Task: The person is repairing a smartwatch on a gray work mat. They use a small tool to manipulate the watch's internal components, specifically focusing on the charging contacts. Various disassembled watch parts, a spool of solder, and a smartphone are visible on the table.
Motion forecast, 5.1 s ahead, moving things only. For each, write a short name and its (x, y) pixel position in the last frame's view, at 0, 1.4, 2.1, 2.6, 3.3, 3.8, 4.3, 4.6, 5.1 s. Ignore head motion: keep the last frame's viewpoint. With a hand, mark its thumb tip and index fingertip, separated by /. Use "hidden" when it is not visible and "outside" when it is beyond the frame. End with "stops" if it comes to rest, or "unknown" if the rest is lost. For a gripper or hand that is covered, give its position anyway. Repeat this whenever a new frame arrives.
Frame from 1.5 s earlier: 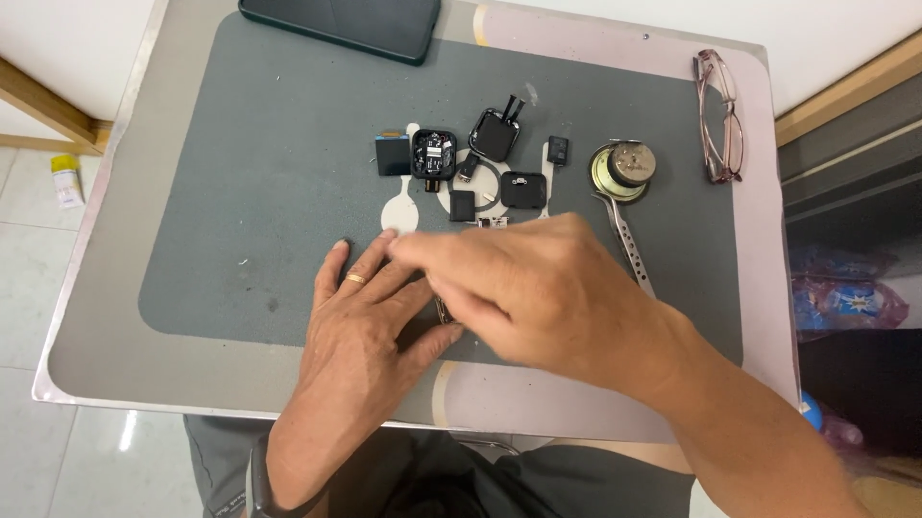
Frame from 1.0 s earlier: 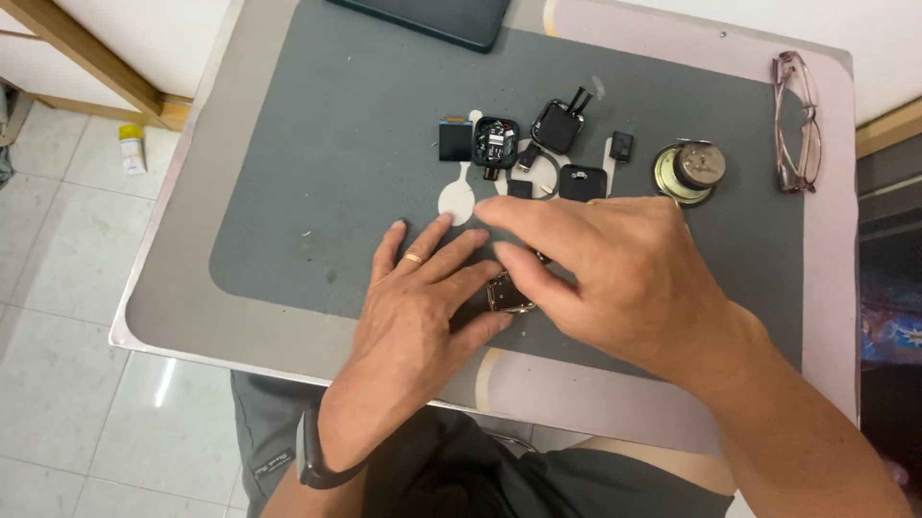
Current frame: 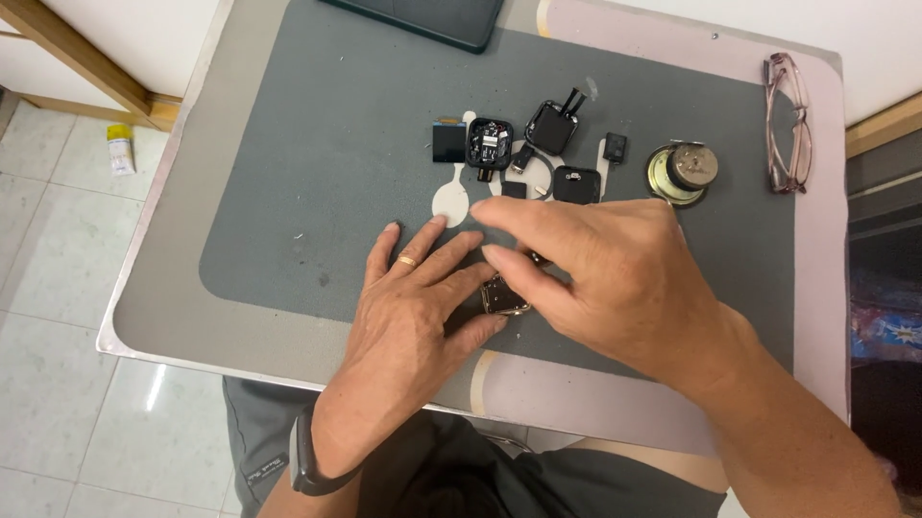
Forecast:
right hand: (503, 233)/(485, 219) (511, 245)/(490, 218) (503, 239)/(492, 217) (513, 238)/(487, 204) (514, 249)/(475, 219) (507, 253)/(451, 234) (503, 246)/(462, 228) (511, 252)/(465, 247) (504, 242)/(472, 245)

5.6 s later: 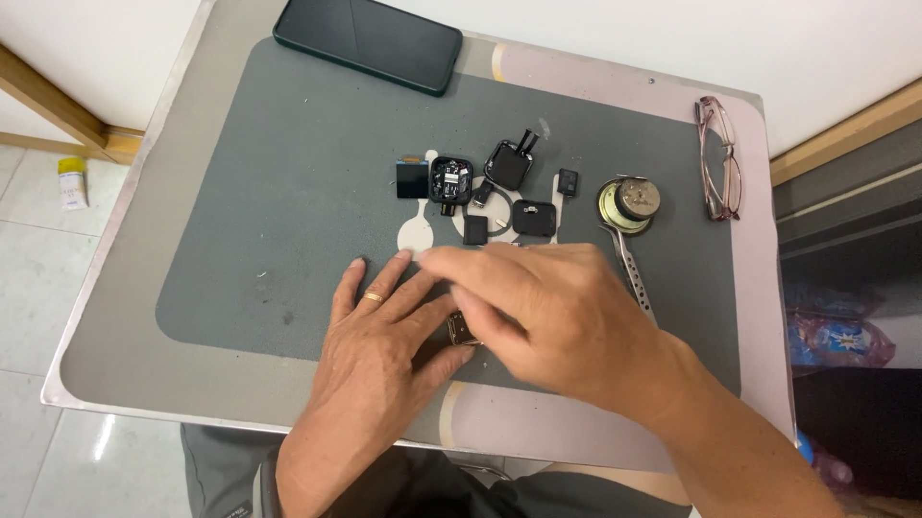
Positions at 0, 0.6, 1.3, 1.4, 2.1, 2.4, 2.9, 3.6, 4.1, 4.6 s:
right hand: (465, 278)/(426, 270) (485, 295)/(410, 279) (475, 275)/(425, 269) (476, 285)/(417, 277) (483, 281)/(421, 275) (457, 272)/(437, 265) (484, 269)/(422, 266) (478, 276)/(428, 266) (465, 267)/(429, 258) (462, 271)/(430, 252)

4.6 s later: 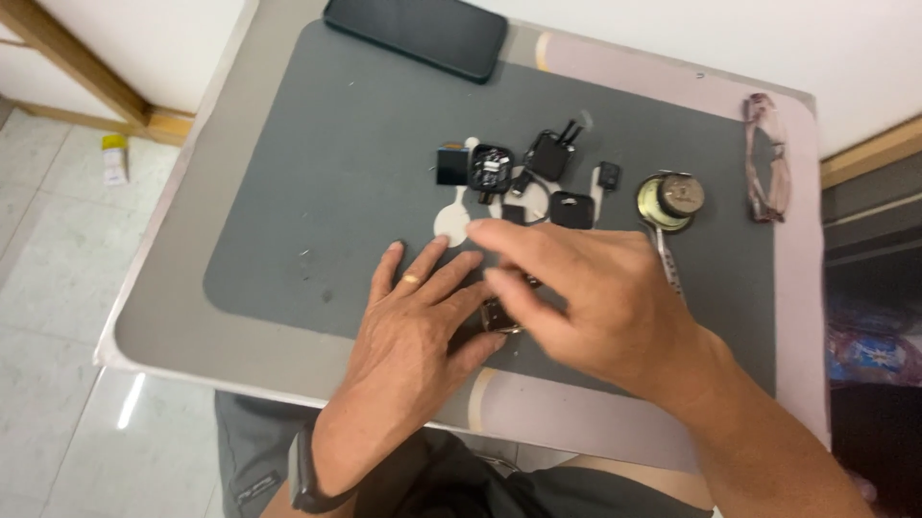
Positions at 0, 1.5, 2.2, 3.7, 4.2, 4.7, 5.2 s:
right hand: (505, 259)/(477, 238) (517, 252)/(480, 247) (512, 279)/(479, 258) (518, 262)/(477, 257) (507, 258)/(488, 248) (520, 267)/(474, 249) (506, 265)/(479, 255)

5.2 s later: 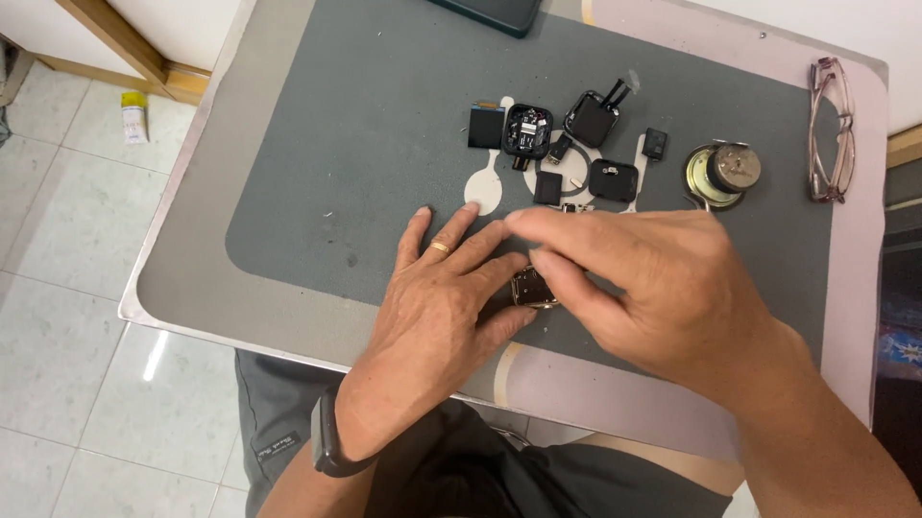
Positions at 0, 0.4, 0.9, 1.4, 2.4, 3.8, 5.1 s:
right hand: (550, 238)/(523, 225) (555, 221)/(537, 223) (562, 226)/(532, 210) (561, 243)/(512, 230) (576, 241)/(524, 222) (552, 235)/(525, 220) (578, 237)/(525, 218)

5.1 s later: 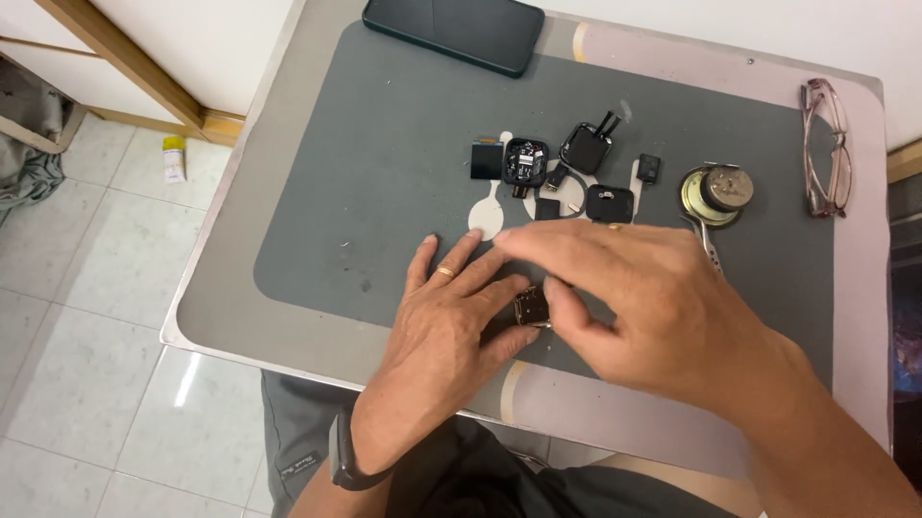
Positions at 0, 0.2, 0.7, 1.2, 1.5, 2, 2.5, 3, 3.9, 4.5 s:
right hand: (564, 259)/(512, 243) (547, 252)/(525, 244) (553, 255)/(523, 247) (554, 270)/(505, 249) (557, 262)/(511, 237) (540, 256)/(521, 248) (551, 253)/(520, 236) (537, 254)/(524, 240) (554, 266)/(517, 238) (548, 267)/(511, 241)

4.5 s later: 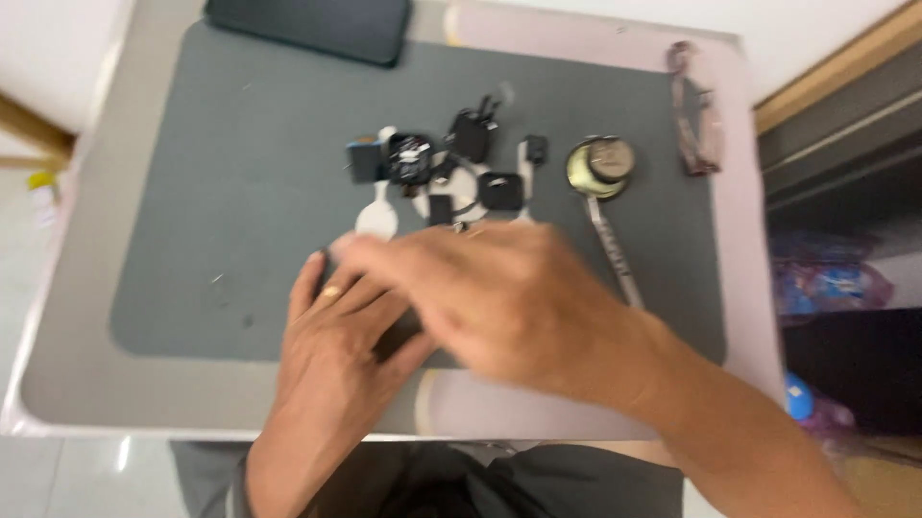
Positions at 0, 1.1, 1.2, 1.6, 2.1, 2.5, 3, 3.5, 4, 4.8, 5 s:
left hand: (437, 328)/(420, 304) (439, 334)/(432, 279) (439, 333)/(432, 271) (444, 336)/(429, 264) (442, 333)/(429, 280) (440, 332)/(434, 278) (443, 329)/(433, 279) (440, 333)/(427, 286) (441, 334)/(425, 285) (444, 334)/(426, 292) (441, 332)/(430, 284)
right hand: (421, 273)/(359, 256) (423, 257)/(384, 245) (434, 269)/(366, 253) (430, 266)/(370, 263) (416, 260)/(381, 257) (426, 246)/(394, 244) (434, 265)/(366, 246) (420, 271)/(366, 264) (428, 251)/(390, 242) (439, 260)/(366, 255) (417, 273)/(369, 273)

